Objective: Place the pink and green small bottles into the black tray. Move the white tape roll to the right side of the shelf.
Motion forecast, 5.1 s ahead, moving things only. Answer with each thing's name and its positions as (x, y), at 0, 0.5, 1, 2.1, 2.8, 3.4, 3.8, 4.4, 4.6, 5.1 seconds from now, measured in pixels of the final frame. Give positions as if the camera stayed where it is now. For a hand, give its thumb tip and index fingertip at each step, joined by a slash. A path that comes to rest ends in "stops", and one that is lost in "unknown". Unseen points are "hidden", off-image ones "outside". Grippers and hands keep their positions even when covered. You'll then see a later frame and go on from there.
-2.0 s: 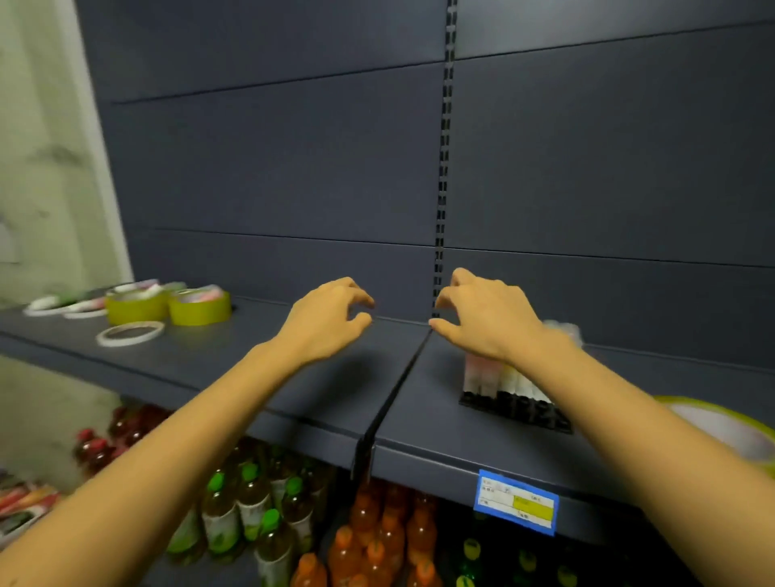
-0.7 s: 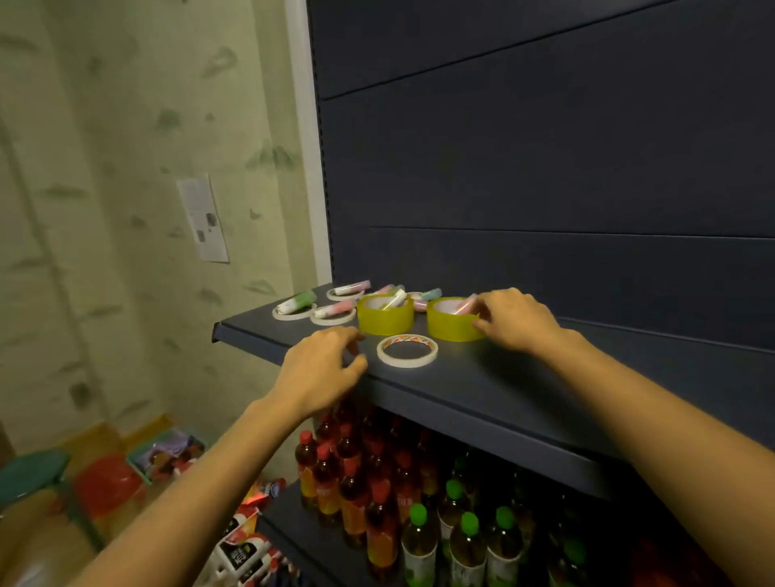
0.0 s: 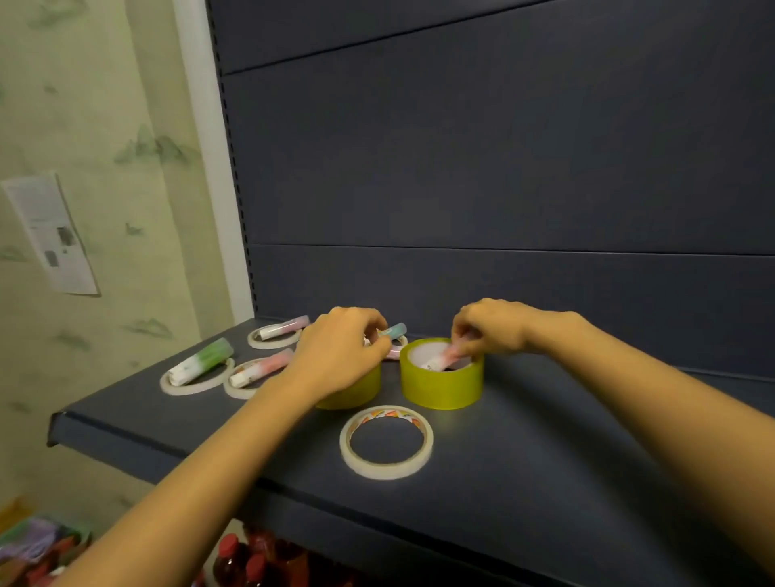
yellow tape roll: (442, 374) (440, 374) (529, 363) outside outside hidden hidden hidden hidden hidden
small pink bottle: (446, 357) (506, 320) (719, 429) outside hidden hidden hidden hidden hidden hidden
left hand: (390, 328)/(389, 316) (429, 352)/(416, 345) (510, 328)/(502, 327) outside outside unknown
right hand: (439, 360)/(453, 346) (496, 296)/(512, 288) (714, 387)/(744, 387) outside outside unknown

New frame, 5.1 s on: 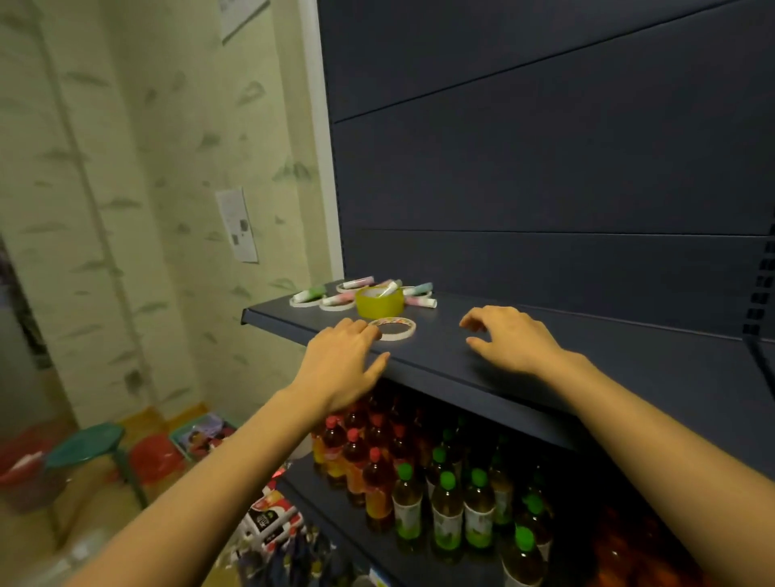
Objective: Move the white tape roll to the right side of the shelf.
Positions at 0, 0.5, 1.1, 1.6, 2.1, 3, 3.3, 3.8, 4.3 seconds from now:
small yellow-green bottle: (389, 289) (389, 289) (389, 289) (388, 284) (438, 280) outside outside outside outside
small purple-pink bottle: (421, 303) (421, 303) (418, 298) (446, 282) (512, 300) outside outside outside outside
left hand: (391, 347)/(382, 329) (365, 305)/(360, 296) (380, 278)/(379, 275) (394, 290)/(388, 291) (447, 285)/(443, 279) outside outside outside outside
right hand: (465, 332)/(458, 317) (418, 297)/(419, 291) (406, 293)/(428, 297) (435, 280)/(446, 279) (496, 295)/(510, 293) outside outside outside outside

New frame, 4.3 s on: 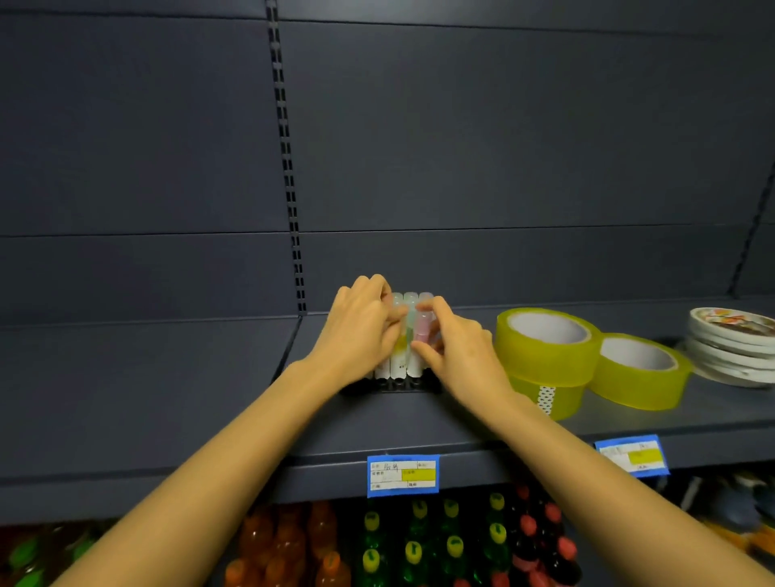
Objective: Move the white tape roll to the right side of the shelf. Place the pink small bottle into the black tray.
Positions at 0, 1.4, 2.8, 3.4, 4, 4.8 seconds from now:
yellow tape roll: outside outside outside outside (193, 387) (619, 314)
white tape roll: outside outside outside outside (328, 510) outside
left hand: (402, 313)/(404, 310) outside outside outside (169, 353)/(162, 383) (568, 279)/(554, 305)
right hand: (408, 334)/(414, 301) outside outside (28, 365)/(67, 369) (375, 464)/(421, 470) outside

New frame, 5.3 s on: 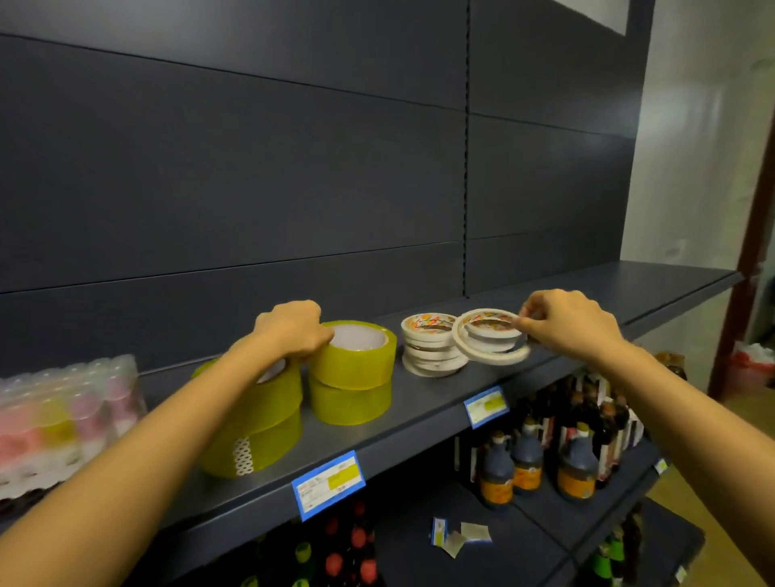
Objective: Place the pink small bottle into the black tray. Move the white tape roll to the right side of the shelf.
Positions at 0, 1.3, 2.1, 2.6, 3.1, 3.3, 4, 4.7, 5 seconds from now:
left hand: (327, 328)/(311, 342) outside unknown
right hand: (507, 314)/(519, 321) (73, 456)/(43, 435) unknown

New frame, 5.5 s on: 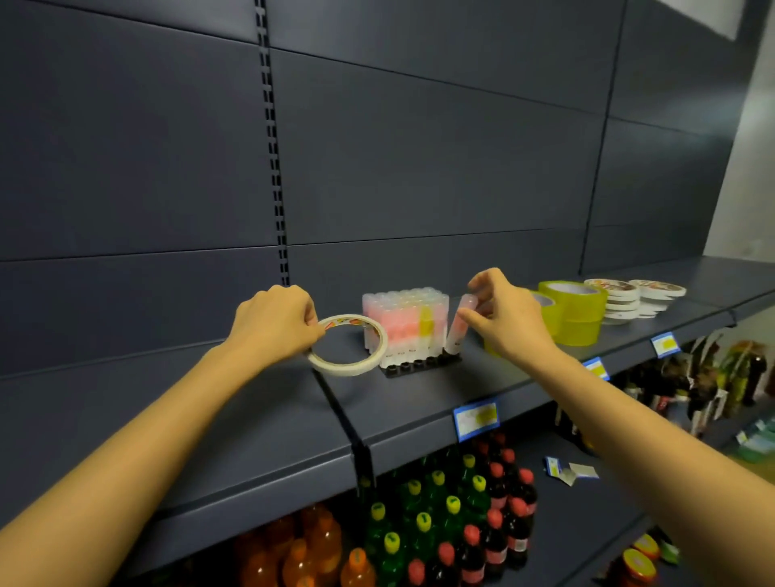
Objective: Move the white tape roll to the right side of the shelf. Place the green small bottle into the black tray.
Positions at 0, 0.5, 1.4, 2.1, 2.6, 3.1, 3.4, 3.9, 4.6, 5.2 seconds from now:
white tape roll: (348, 345) (383, 295) (606, 264) (615, 285) stops
left hand: (321, 321)/(313, 331) (357, 278)/(353, 287) (585, 251)/(575, 258) (580, 252)/(559, 256) (457, 327)/(428, 340) outside unknown
right hand: (460, 307)/(469, 289) (447, 301)/(445, 294) (668, 266)/(660, 268) (643, 264)/(634, 266) (519, 307)/(499, 309) (160, 466)/(128, 459) outside outside outside outside

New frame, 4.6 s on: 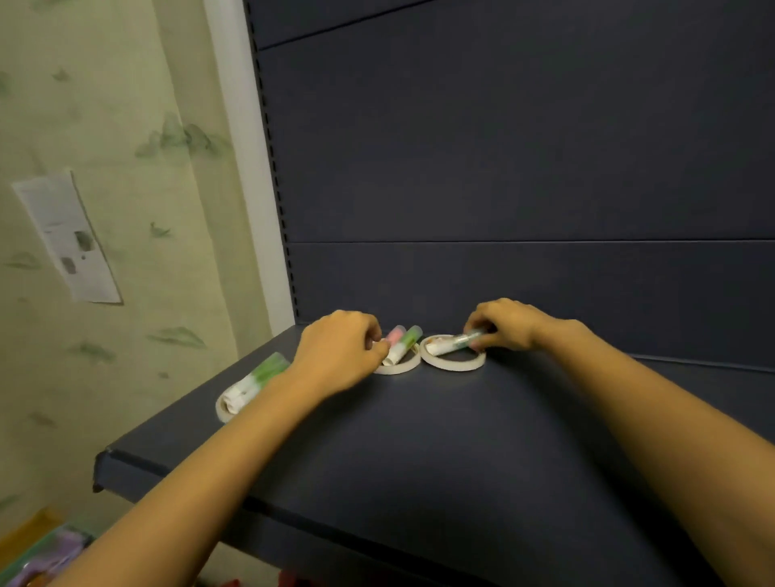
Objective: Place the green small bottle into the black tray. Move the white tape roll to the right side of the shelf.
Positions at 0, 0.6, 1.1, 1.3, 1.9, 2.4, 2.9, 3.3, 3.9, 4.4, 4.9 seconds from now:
small teal-green bottle: (457, 343) (550, 334) outside outside hidden hidden hidden hidden hidden hidden hidden
white tape roll: (453, 353) (458, 356) (702, 400) outside outside hidden hidden hidden hidden hidden hidden
left hand: (390, 333)/(379, 335) (450, 330)/(442, 331) (674, 358)/(658, 357) outside outside outside unknown
right hand: (466, 340)/(465, 334) (554, 314)/(559, 308) outside outside unknown

